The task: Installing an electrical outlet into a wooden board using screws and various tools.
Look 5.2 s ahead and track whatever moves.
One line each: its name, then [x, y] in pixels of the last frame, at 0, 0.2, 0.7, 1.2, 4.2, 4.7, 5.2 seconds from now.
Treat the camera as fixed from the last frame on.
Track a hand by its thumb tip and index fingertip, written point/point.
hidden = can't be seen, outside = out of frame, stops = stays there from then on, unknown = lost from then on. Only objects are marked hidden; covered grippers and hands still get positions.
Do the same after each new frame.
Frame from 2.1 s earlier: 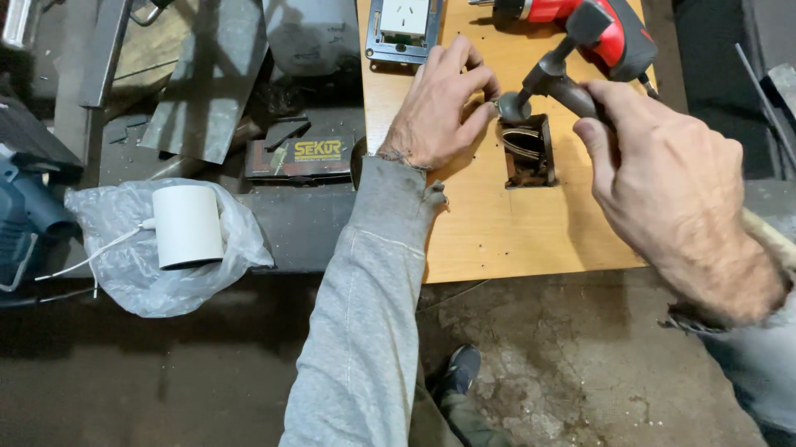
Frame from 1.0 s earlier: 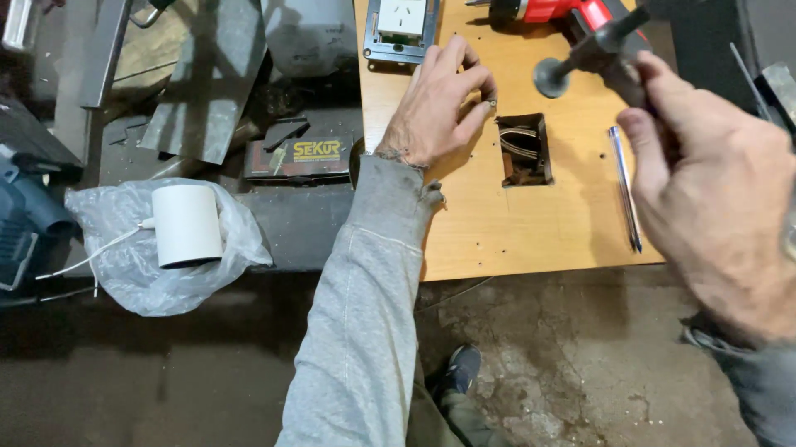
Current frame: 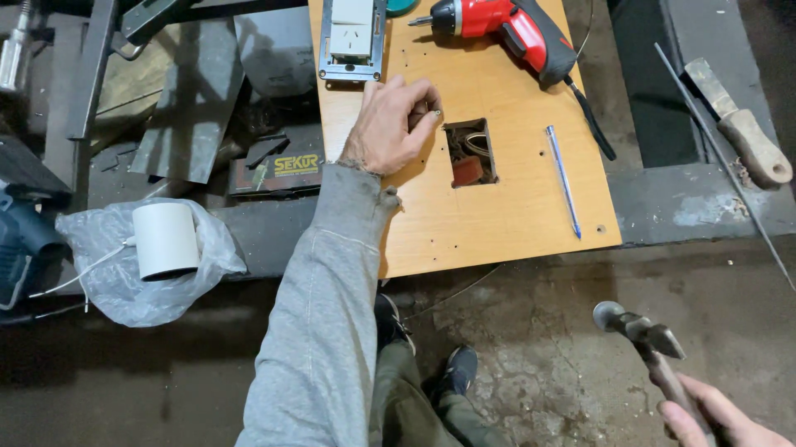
hammer with wooden handle: [663, 375] [658, 399] [632, 418] [614, 427] hidden [631, 188] [573, 113]
left hand: [436, 119]/[433, 114] [436, 117]/[433, 113] [434, 112]/[427, 104] [469, 101]/[466, 92] [496, 110]/[490, 101] [492, 114]/[492, 99] [489, 120]/[490, 95]
right hand: [664, 400]/[670, 378] [700, 420]/[697, 403] [644, 412]/[625, 412] [645, 411]/[639, 405] unknown

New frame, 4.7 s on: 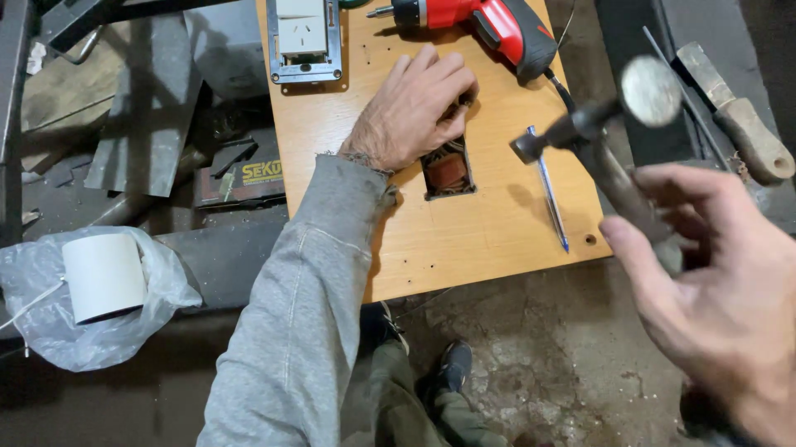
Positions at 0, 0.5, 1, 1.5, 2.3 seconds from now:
hammer with wooden handle: [622, 192] [551, 113] [536, 109] [535, 104] [540, 113]
right hand: [615, 228]/[665, 182] [549, 132]/[568, 94] [534, 129]/[554, 94] [538, 125]/[560, 97] [562, 127]/[553, 130]

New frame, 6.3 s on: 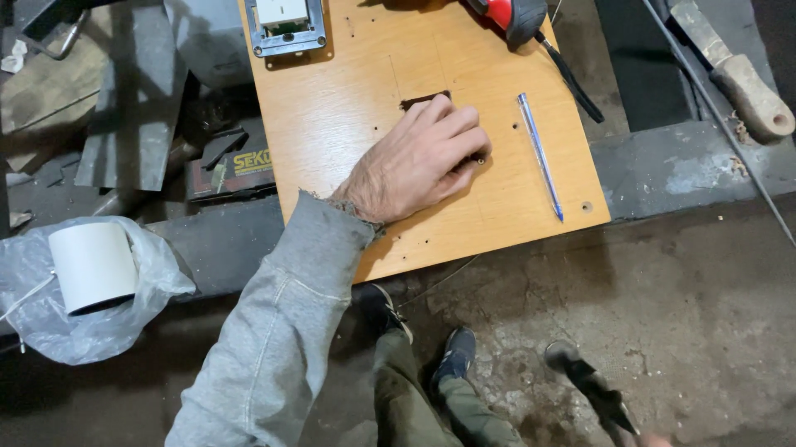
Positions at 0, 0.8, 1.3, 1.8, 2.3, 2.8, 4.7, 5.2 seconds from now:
hammer with wooden handle: [618, 428] [569, 188] [561, 178] [552, 183] [562, 183] [620, 194] [579, 372] [554, 379]
right hand: [620, 420]/[632, 428] [577, 215]/[586, 164] [568, 207]/[574, 159] [564, 216]/[564, 163] [574, 216]/[581, 165] [643, 211]/[619, 185] [591, 391]/[575, 376] [567, 388]/[554, 374]

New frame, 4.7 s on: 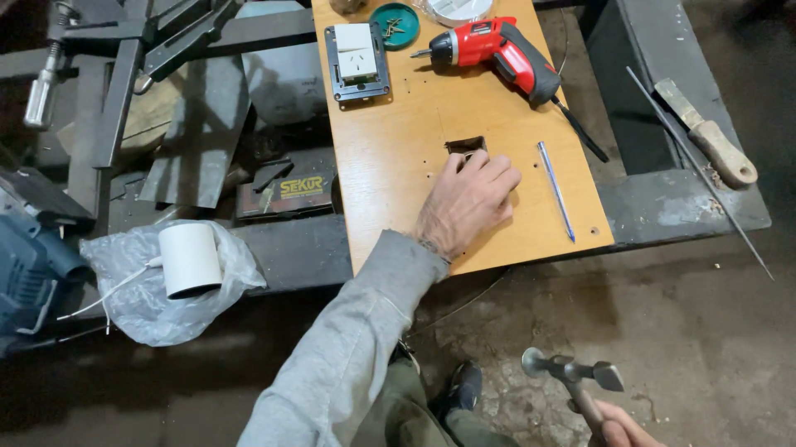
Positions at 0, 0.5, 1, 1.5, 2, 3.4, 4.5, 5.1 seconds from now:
hammer with wooden handle: [587, 406] [561, 417] [565, 428] [558, 441] outside [507, 229] [516, 217] [504, 206]
left hand: [510, 202]/[509, 188] [503, 192]/[502, 180] [435, 211]/[435, 197] [435, 210]/[448, 201] [433, 211]/[444, 204] [441, 217]/[448, 195] [441, 212]/[436, 203] [440, 211]/[443, 197]
right hand: [600, 424]/[583, 410] [574, 426]/[560, 411] [575, 429]/[563, 417] outside/[556, 438] outside [522, 242]/[514, 235] [518, 232]/[521, 196] [509, 228]/[508, 192]

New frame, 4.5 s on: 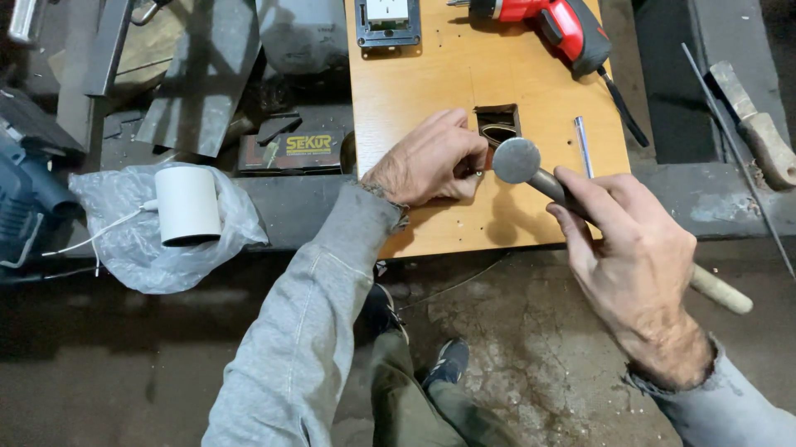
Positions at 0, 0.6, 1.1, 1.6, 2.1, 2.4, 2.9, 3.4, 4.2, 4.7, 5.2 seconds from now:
hammer with wooden handle: [557, 192] [544, 179] [538, 181] [549, 181] [591, 189] [603, 202] [548, 193] [531, 195] [584, 188] [693, 325] outside
left hand: [466, 182]/[463, 173] [466, 181]/[470, 166] [463, 182]/[467, 169] [463, 184]/[461, 171] [469, 182]/[464, 171] [466, 181]/[470, 169] [471, 179]/[471, 168] [473, 183]/[467, 170] [472, 179]/[470, 166] [475, 167]/[460, 156] [464, 121]/[448, 124]
right hand: [556, 209]/[566, 170] [546, 204]/[551, 165] [546, 206]/[549, 167] [548, 207]/[550, 168] [605, 207]/[606, 180] [587, 223]/[600, 191] [548, 218]/[551, 192] [539, 217]/[543, 190] [585, 209]/[588, 181] [670, 339]/[687, 302] [679, 31]/outside

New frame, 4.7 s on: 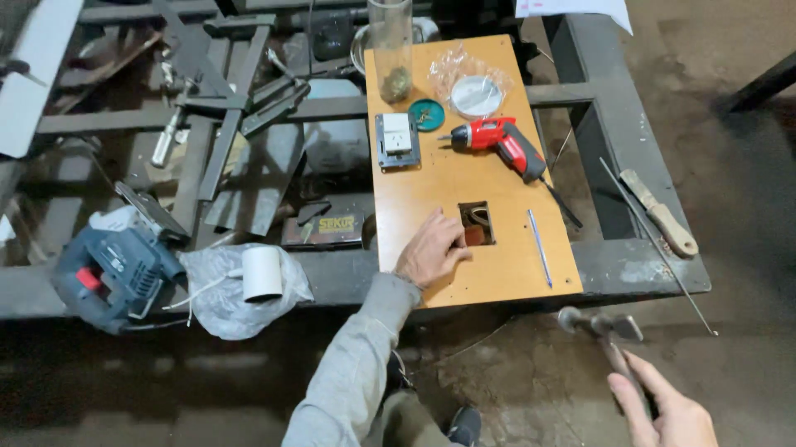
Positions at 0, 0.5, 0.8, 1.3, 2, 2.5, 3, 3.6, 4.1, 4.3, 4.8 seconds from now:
hammer with wooden handle: [621, 366] [575, 178] [544, 65] [504, 53] [519, 60] stops
white outlet with dark mounting frame: [397, 139] [397, 139] [397, 139] [397, 139] [421, 170] [477, 241] [477, 231] [477, 224] [478, 222] [478, 222] [471, 229]
left hand: [469, 258]/[459, 250] [460, 231]/[450, 232] [458, 225]/[453, 225] [436, 217]/[434, 208] [408, 171]/[405, 170] [460, 239]/[457, 236] [457, 237]/[457, 233] [454, 229]/[449, 221] [447, 203]/[449, 194] [451, 204]/[454, 196] [452, 203]/[456, 193]
right hand: [610, 378]/[620, 352] [573, 194]/[579, 171] [539, 78]/[544, 68] [508, 67]/[513, 54] [449, 179]/[451, 168] [498, 254]/[503, 235] [490, 247]/[494, 217] [488, 244]/[495, 215] [529, 198]/[549, 174] [531, 168]/[554, 141] [461, 199]/[464, 197]

